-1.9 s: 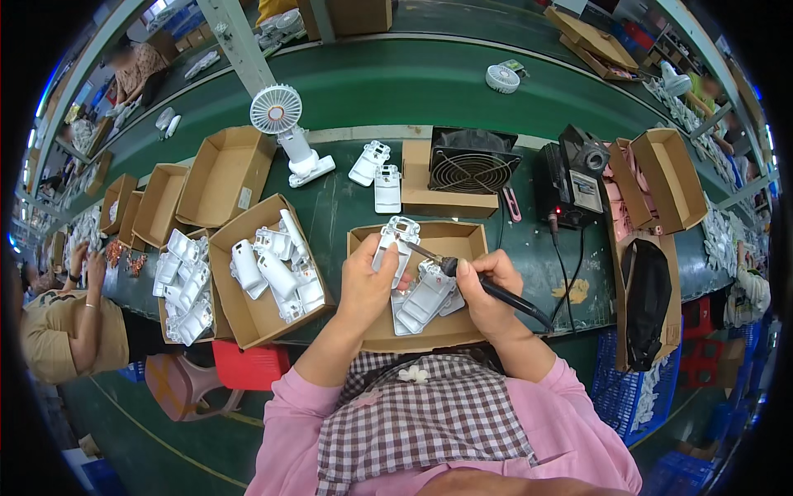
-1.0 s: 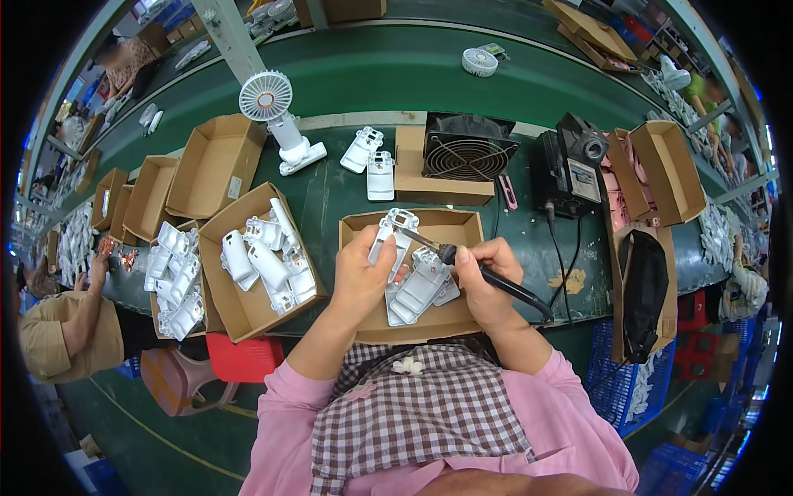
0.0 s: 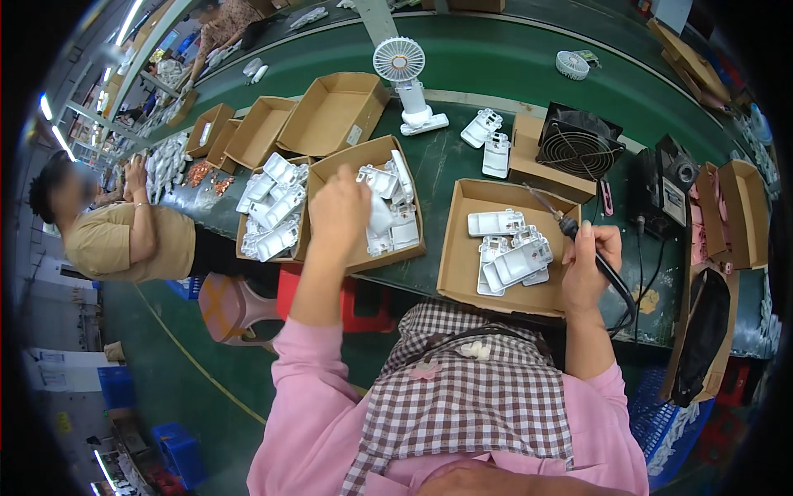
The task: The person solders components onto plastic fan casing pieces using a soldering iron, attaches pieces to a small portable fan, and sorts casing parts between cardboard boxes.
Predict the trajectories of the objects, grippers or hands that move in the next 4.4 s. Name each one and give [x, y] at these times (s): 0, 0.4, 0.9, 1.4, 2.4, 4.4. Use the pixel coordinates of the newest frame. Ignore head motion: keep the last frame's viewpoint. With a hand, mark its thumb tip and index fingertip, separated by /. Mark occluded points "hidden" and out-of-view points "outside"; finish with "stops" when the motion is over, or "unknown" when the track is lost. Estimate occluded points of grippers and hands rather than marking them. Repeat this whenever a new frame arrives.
stack of white casing pieces: [377, 198] [364, 201] [365, 200] [355, 199] [360, 179] [512, 194]
left hand: [362, 182]/[347, 176] [361, 200]/[340, 176] [388, 223]/[362, 183] [354, 209]/[355, 185] [358, 179]/[361, 181] [518, 209]/[509, 188]
right hand: [585, 225]/[586, 235] [577, 221]/[577, 232] [570, 225]/[572, 236] [570, 226]/[573, 238] [567, 229]/[571, 241] [575, 238]/[577, 246]

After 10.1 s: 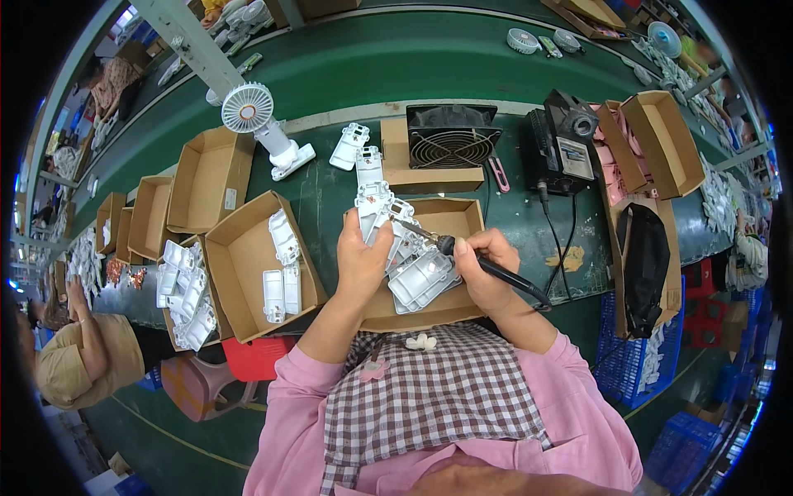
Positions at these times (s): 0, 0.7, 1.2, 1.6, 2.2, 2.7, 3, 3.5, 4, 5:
stack of white casing pieces: [378, 215] [377, 216] [381, 216] [382, 216] [389, 223] [392, 225] [390, 225] [393, 227] [398, 228] [385, 244]
left hand: [387, 225]/[380, 215] [388, 226]/[382, 217] [391, 227]/[386, 217] [392, 227]/[386, 215] [393, 222]/[394, 214] [392, 221]/[401, 219] [391, 222]/[400, 222] [394, 226]/[401, 229] [399, 226]/[407, 228] [263, 300]/[260, 277]

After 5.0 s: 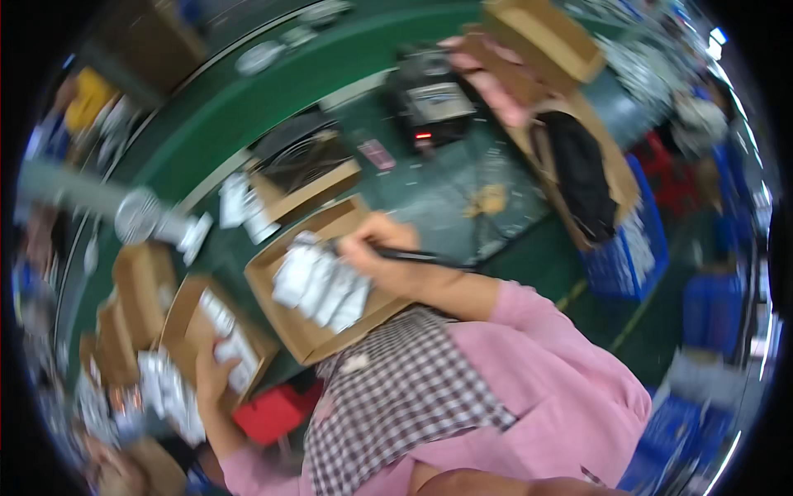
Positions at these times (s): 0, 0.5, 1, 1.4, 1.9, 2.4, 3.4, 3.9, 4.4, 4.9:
black soldering iron: [377, 252] [404, 238] [397, 238] [397, 238] [390, 241] [389, 242] [398, 237] [399, 234] [398, 226] [411, 229]
stack of white casing pieces: [233, 350] [225, 339] [233, 350] [196, 327] [201, 336] [215, 308] [181, 339] [175, 364] [144, 330] [235, 349]
left hand: [234, 352]/[223, 332] [230, 334]/[232, 329] [259, 343]/[253, 337] [206, 321]/[217, 283] [217, 328]/[219, 308] [237, 293]/[230, 290] [217, 306]/[218, 294] [216, 321]/[222, 293] [210, 275]/[166, 241] [299, 315]/[258, 248]
right hand: [354, 241]/[362, 241] [380, 222]/[389, 228] [373, 224]/[384, 229] [374, 224]/[385, 229] [370, 225]/[379, 231] [368, 226]/[378, 232] [375, 219]/[385, 227] [382, 217]/[390, 226] [379, 210]/[387, 219] [391, 209]/[398, 221]

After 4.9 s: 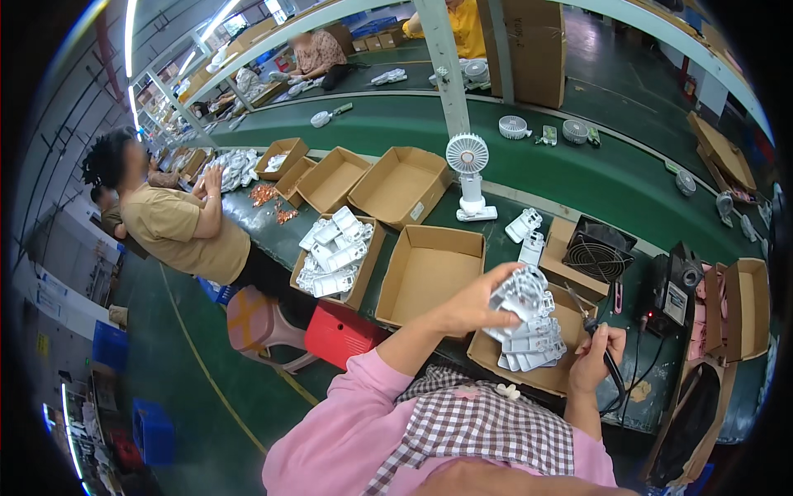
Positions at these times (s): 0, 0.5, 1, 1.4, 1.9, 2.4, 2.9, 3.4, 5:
black soldering iron: [602, 346] [603, 345] [600, 349] [594, 357] [582, 349] [580, 346] [580, 346] [580, 345] [585, 361]
stack of white casing pieces: [518, 301] [448, 353] [525, 297] stops
left hand: [522, 326]/[527, 268] [435, 352]/[507, 343] [532, 312]/[523, 278] [534, 311]/[525, 281] [536, 307]/[529, 285] unknown
right hand: [604, 325]/[600, 335] [604, 325]/[600, 334] [601, 329]/[600, 334] [594, 339]/[596, 340] [577, 333]/[580, 340] [575, 329]/[577, 337] [576, 329]/[577, 339] [576, 329]/[577, 337] [581, 348]/[587, 349]

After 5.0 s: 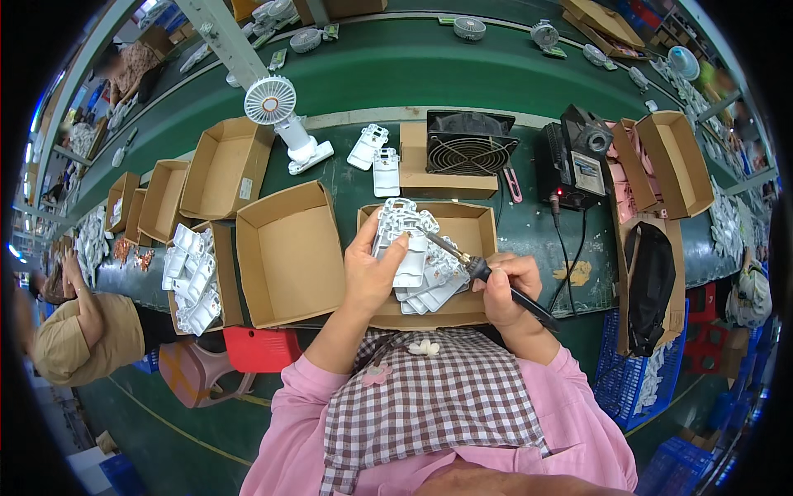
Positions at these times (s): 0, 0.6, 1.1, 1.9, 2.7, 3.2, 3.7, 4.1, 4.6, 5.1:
black soldering iron: [502, 285] [492, 271] [488, 272] [503, 277] [483, 270] [482, 269] [485, 267] [484, 268] [500, 274] [492, 273]
stack of white casing pieces: [403, 238] [402, 236] [403, 235] [404, 232] [396, 229] [397, 229] [400, 230] [401, 230] [394, 224] [382, 220]
right hand: [491, 272]/[498, 269] [479, 256]/[487, 261] [474, 257]/[481, 262] [489, 259]/[494, 262] [466, 256]/[474, 261] [466, 256]/[474, 261] [470, 254]/[476, 259] [468, 255]/[475, 260] [486, 258]/[493, 260] [476, 259]/[485, 261]

